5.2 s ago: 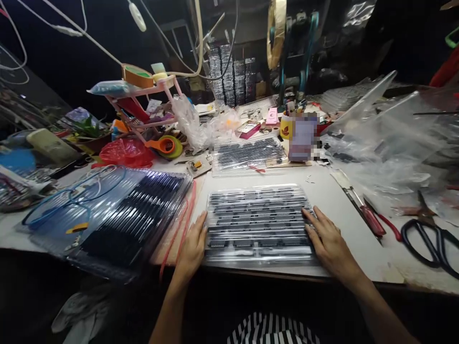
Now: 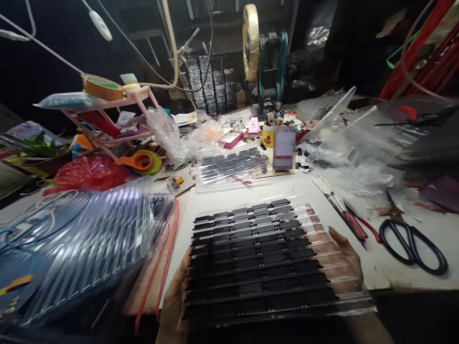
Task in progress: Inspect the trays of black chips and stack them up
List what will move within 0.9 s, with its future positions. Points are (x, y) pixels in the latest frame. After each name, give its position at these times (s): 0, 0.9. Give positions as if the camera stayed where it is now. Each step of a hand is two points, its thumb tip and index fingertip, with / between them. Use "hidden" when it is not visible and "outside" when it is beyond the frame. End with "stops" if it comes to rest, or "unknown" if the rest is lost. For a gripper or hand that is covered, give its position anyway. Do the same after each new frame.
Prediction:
left hand: (186, 260)/(197, 241) (200, 260)/(201, 236)

